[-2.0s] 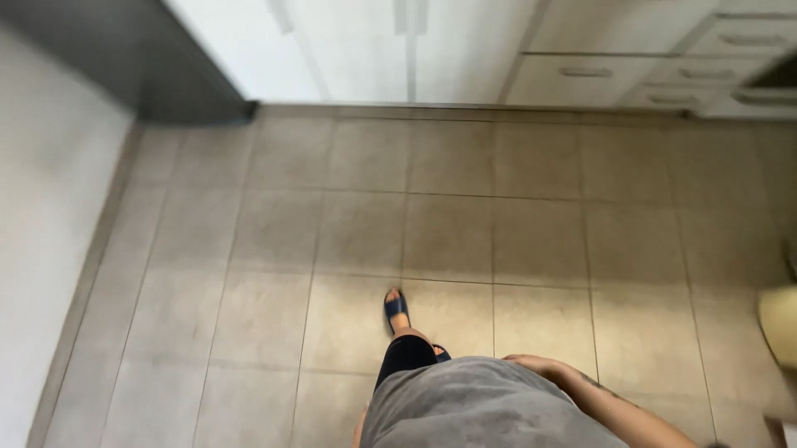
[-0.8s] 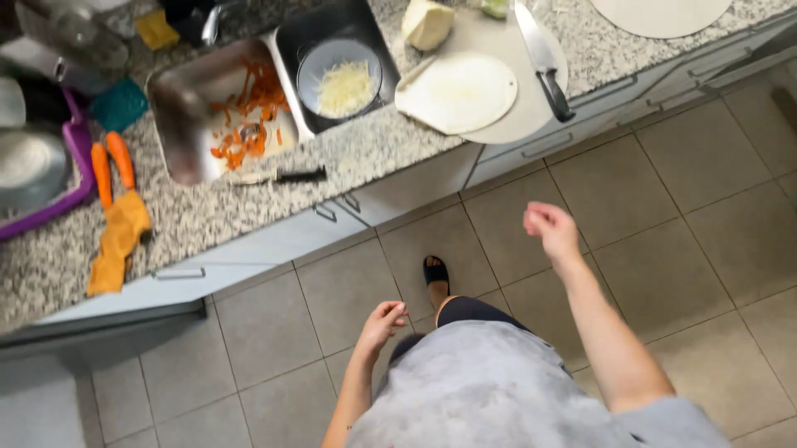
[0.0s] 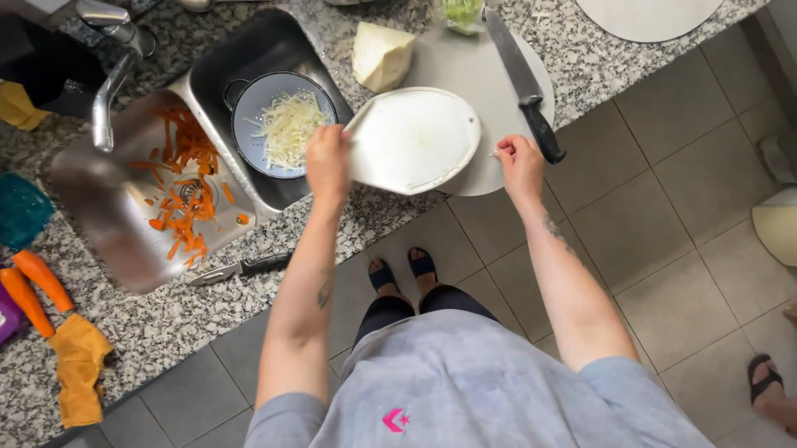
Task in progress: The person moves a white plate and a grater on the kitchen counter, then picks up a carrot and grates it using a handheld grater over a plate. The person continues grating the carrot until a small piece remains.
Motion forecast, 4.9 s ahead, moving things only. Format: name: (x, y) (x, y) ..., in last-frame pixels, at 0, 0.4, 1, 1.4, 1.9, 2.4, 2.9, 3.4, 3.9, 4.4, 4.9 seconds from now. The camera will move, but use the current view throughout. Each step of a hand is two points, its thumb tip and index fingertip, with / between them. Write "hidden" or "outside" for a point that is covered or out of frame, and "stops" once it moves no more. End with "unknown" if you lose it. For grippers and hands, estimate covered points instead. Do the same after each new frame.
white oval plastic cutting board: (413, 139) (236, 227) (84, 272) (154, 192) (141, 194) (145, 197) (76, 166) (164, 195) (384, 143) (427, 134) (403, 163)
chrome faucet lever handle: (102, 12) (102, 12) (102, 12) (102, 12) (127, 18) (132, 15) (137, 18) (106, 19) stops
left hand: (347, 133)/(345, 133) (172, 276)/(169, 279) (42, 348)/(46, 345) (118, 244)/(132, 255) (147, 28)/outside (129, 22)/outside (129, 27)/outside (49, 100)/(17, 66) (54, 288)/(66, 277) (85, 306)/(97, 291) (80, 362)/(59, 340)
right hand: (495, 153)/(502, 148) (482, 158)/(489, 154) (169, 273)/(157, 238) (190, 212)/(189, 189) (116, 160)/(119, 150) (116, 162)/(119, 152) (125, 152)/(112, 147) (164, 191)/(149, 163) (400, 193)/(420, 176) (393, 192)/(407, 177) (161, 270)/(127, 266)

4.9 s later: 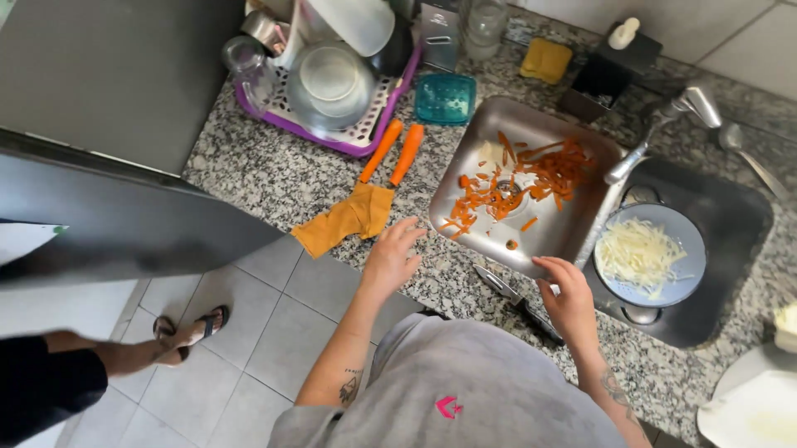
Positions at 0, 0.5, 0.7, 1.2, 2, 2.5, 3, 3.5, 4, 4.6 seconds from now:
metal box grater with black handle: (438, 34) (438, 34) (438, 34) (438, 34) (440, 143) (439, 184) (469, 196) (440, 191) (448, 184) (478, 246)
clear glass plate: (331, 86) (331, 86) (331, 86) (331, 86) (331, 86) (331, 86) (331, 86) (328, 85) (325, 86) (358, 183)
left hand: (416, 257)/(425, 232) (376, 216)/(374, 208) (380, 156)/(380, 136) (446, 0)/outside (397, 160)/(390, 142) (319, 155)/(327, 136) (309, 153)/(313, 143) (298, 113)/(296, 114) (287, 102)/(288, 99) (320, 203)/(326, 202)
right hand: (542, 283)/(536, 259) (514, 256)/(510, 244) (486, 246)/(484, 234) (468, 273)/(469, 264) (400, 211)/(466, 176) (389, 196)/(442, 158) (434, 217)/(515, 206) (410, 210)/(472, 192) (425, 207)/(493, 196) (444, 259)/(537, 267)

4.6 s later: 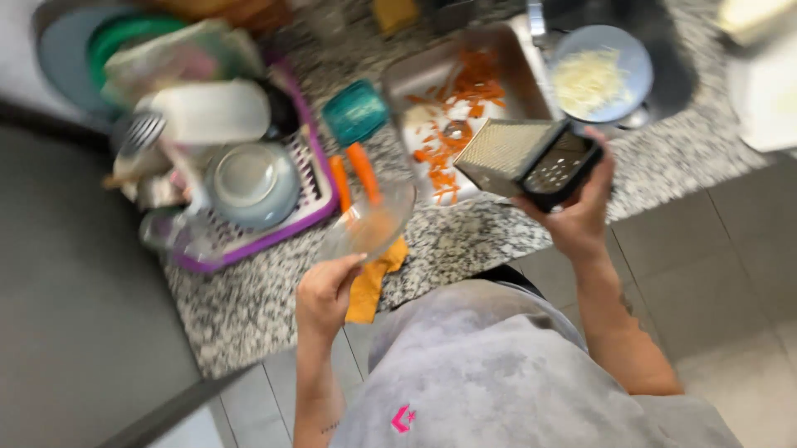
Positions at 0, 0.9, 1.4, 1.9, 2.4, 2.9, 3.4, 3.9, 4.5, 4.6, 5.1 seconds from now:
white oval plastic cutting board: (768, 97) (768, 97) (768, 97) (768, 97) outside outside outside (560, 150) (431, 235) (456, 220) (462, 223)
metal box grater with black handle: (528, 162) outside outside outside outside outside outside outside outside outside outside
clear glass plate: (369, 224) (696, 159) (747, 68) (785, 48) outside outside outside stops
left hand: (360, 266)/(365, 260) (695, 199)/(696, 190) (754, 100)/(757, 94) (790, 85)/(794, 81) outside outside outside (600, 202)/(580, 195) (433, 272)/(424, 274) (457, 251)/(445, 257) (677, 65)/(683, 49)
right hand: (506, 202)/(588, 129) outside outside outside outside outside outside outside/(782, 107) (773, 97)/(763, 91) outside outside

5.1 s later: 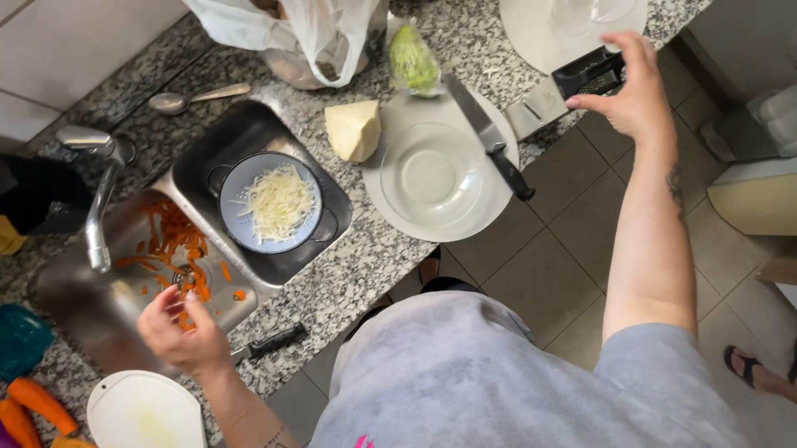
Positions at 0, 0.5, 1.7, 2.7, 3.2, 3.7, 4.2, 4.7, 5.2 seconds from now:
metal box grater with black handle: (567, 91) (494, 116) (420, 183) (448, 169) stops
peeled carrot: (44, 406) (44, 406) (44, 406) (19, 388) (248, 324) (405, 248) (643, 57) (573, 80) (518, 110)
peeled carrot: (17, 424) (17, 424) (17, 424) outside (219, 319) (322, 199) (372, 101) (348, 116) (359, 130)
white cabbage wedge: (352, 129) (352, 129) (352, 129) (352, 129) (352, 129) (352, 129) (383, 76) stops
left hand: (185, 298)/(172, 292) (304, 259)/(296, 247) (111, 436)/(90, 445) (48, 399)/outside (255, 343)/(218, 304) (349, 182)/(327, 181) (400, 76)/(367, 71) (369, 108)/(341, 92) (503, 139)/(478, 112)
right hand: (568, 103)/(610, 39) (522, 156)/(515, 92) (364, 176)/(363, 174) (235, 321)/(224, 315) (235, 338)/(242, 311) (414, 268)/(420, 233) (676, 65)/(692, 47) (605, 66)/(606, 67) (530, 91)/(533, 95)

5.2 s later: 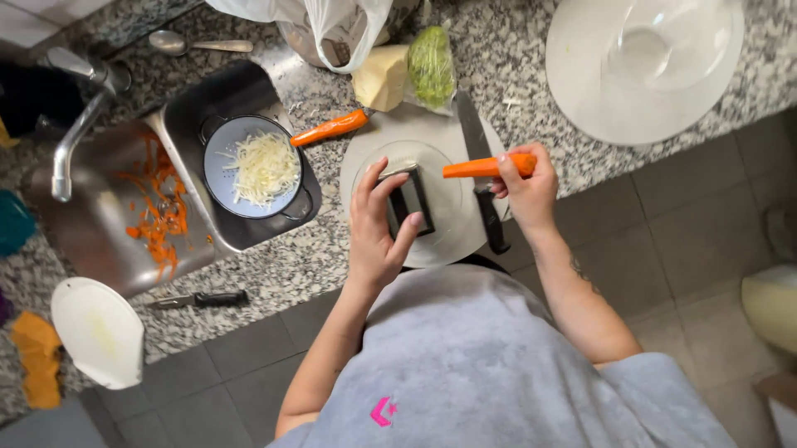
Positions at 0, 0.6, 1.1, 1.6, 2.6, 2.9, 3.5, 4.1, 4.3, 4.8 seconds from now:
peeled carrot: (489, 167) (468, 180) (454, 184) (442, 187) (453, 185) (446, 189) (448, 186) (447, 189) (455, 190) (446, 186)
right hand: (503, 154)/(510, 156) (455, 170)/(468, 172) (451, 171)/(461, 174) (442, 171)/(451, 173) (454, 171)/(461, 166) (440, 180)/(452, 172) (446, 172)/(454, 170) (448, 172)/(458, 169) (458, 172)/(465, 171) (446, 169)/(453, 169)

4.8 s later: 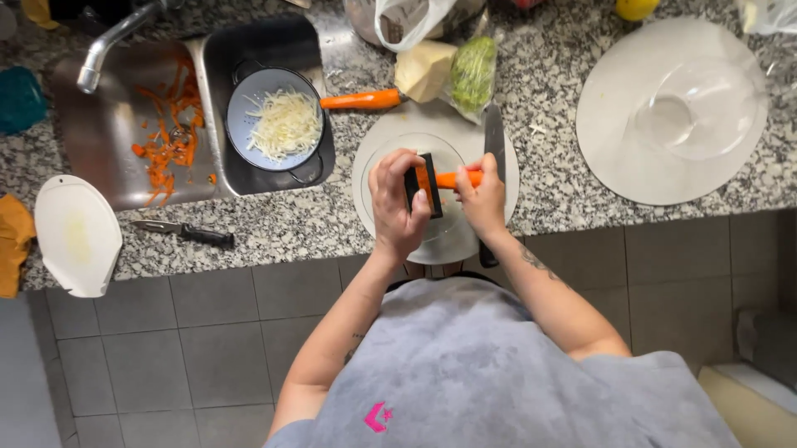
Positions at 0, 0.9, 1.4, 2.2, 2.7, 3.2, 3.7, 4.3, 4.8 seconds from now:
peeled carrot: (458, 180) (460, 178) (463, 180) (456, 178) (464, 181) (455, 179) (459, 181) (473, 169) (494, 231)
large kitchen knife with black handle: (494, 149) (494, 149) (494, 149) (494, 149) (494, 149) (494, 149) (494, 149) (494, 149) (493, 193)
left hand: (423, 192)/(421, 161) (423, 194)/(421, 163) (423, 194)/(421, 163) (424, 194)/(420, 163) (423, 195)/(420, 162) (424, 195)/(421, 162) (425, 195)/(422, 162) (437, 199)/(415, 152) (408, 253)/(360, 199)
right hand: (461, 167)/(468, 170) (462, 163)/(468, 166) (465, 164)/(472, 167) (454, 164)/(460, 168) (460, 165)/(470, 170) (454, 168)/(462, 170) (459, 166)/(465, 169) (468, 160)/(478, 158) (474, 241)/(497, 230)

